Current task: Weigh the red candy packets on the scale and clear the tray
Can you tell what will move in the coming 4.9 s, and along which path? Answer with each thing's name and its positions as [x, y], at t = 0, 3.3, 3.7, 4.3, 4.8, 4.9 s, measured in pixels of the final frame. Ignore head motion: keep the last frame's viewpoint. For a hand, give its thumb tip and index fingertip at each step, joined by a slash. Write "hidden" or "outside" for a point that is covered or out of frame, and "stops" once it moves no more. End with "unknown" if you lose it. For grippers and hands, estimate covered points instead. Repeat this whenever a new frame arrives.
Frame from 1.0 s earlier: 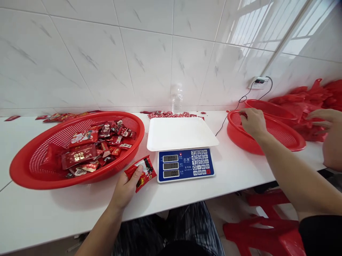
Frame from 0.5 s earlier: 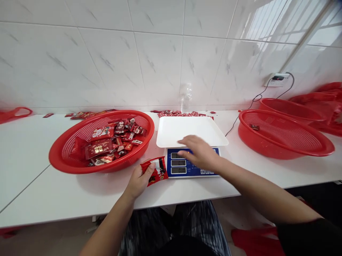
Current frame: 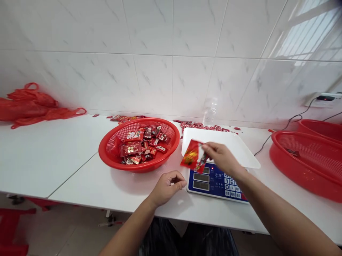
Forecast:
large red and yellow snack packet: [194, 156] [227, 140] stops
red candy packet with white lettering: hidden hidden hidden [203, 116] [200, 128] [206, 136]
right hand: [203, 145]/[202, 153] [189, 202]/[185, 197] [190, 198]/[185, 195] [193, 193]/[187, 190] [193, 190]/[187, 187] [193, 189]/[187, 186]

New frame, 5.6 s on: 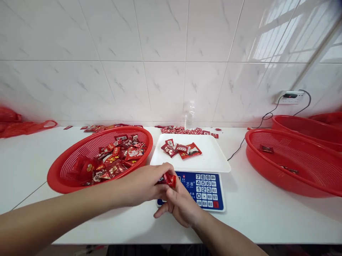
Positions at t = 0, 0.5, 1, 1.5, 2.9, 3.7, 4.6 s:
dark red candy packet with white print: [169, 149] [172, 152] [170, 161] stops
bunch of small red candy packets: [168, 179] [168, 180] [162, 186] [161, 188] [161, 190] [182, 146] [174, 150]
left hand: [169, 187]/[173, 182] [175, 152]/[177, 144] [178, 155]/[179, 138] [192, 153]/[189, 148] [181, 136]/[181, 133] [147, 196]/[152, 191] [149, 191]/[153, 188]
right hand: [167, 191]/[163, 167] [169, 179]/[168, 167] [164, 185]/[162, 172] [161, 188]/[159, 175] [160, 194]/[159, 183] [173, 147]/[176, 148] [168, 160]/[170, 143]

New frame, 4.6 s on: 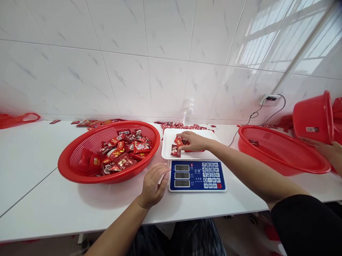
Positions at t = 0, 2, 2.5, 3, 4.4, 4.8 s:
left hand: [166, 175]/[171, 172] [123, 165]/[123, 160] [111, 179]/[113, 170] [114, 151]/[112, 146] unknown
right hand: [178, 150]/[177, 136] [237, 157]/[239, 151] [237, 160]/[239, 154] [237, 161]/[238, 156] [237, 160]/[236, 154] [236, 158]/[236, 154]

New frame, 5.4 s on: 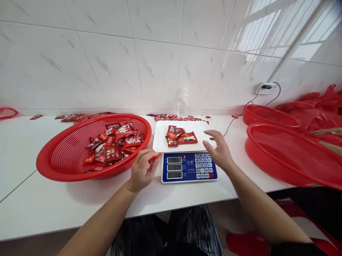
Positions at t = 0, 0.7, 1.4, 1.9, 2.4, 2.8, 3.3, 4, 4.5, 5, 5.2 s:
large red and yellow snack packet: [188, 138] [183, 131] [179, 125] [249, 113] hidden hidden hidden hidden hidden hidden hidden
red candy packet with white lettering: [172, 129] [172, 129] [172, 129] [172, 129] [172, 129] [155, 133] [203, 116] hidden hidden hidden hidden
bunch of small red candy packets: [174, 134] [167, 134] [158, 143] [158, 143] [158, 143] [156, 139] [204, 126] hidden hidden hidden hidden
small orange-red candy: [154, 158] [151, 156] [150, 156] [151, 156] [152, 157] [152, 157] [152, 157] [169, 146] [173, 136] stops
left hand: [158, 158]/[159, 153] [154, 157]/[154, 152] [153, 157]/[154, 153] [155, 156]/[155, 152] [155, 157]/[156, 152] [154, 157]/[155, 154] [155, 157]/[156, 153] [168, 148]/[172, 142] [132, 139]/[130, 134] [120, 158]/[112, 151] [122, 160]/[118, 153]
right hand: [204, 141]/[203, 132] [164, 141]/[165, 131] [177, 128]/[173, 125] [247, 111]/[246, 111] unknown

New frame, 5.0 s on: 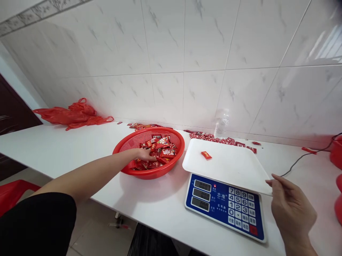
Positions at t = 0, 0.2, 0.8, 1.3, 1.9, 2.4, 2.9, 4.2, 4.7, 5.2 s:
dark red square packet with gold print: hidden hidden [188, 140] [218, 161] stops
red and white snack packet: hidden hidden [179, 145] [199, 156] [199, 160] [197, 161] [195, 160] hidden [200, 157] [200, 157]
small maroon candy packet: hidden hidden hidden [197, 140] hidden hidden [208, 152] hidden [203, 147] [203, 147]
left hand: [158, 161]/[153, 153] [159, 163]/[157, 156] [192, 140]/[191, 134] [199, 140]/[204, 137] [214, 154]/[208, 141] [217, 158]/[213, 145] [206, 153]/[210, 152] [221, 157]/[216, 150] [161, 143]/[158, 140] [154, 172]/[158, 163]

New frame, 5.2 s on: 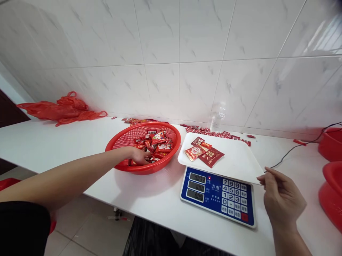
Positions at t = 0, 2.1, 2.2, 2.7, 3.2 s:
small red packet with white label: hidden [154, 126] [174, 129] [202, 147] [205, 149]
left hand: [149, 167]/[153, 158] [160, 135]/[159, 131] [173, 135]/[173, 131] [200, 138]/[199, 130] [212, 146]/[207, 134]

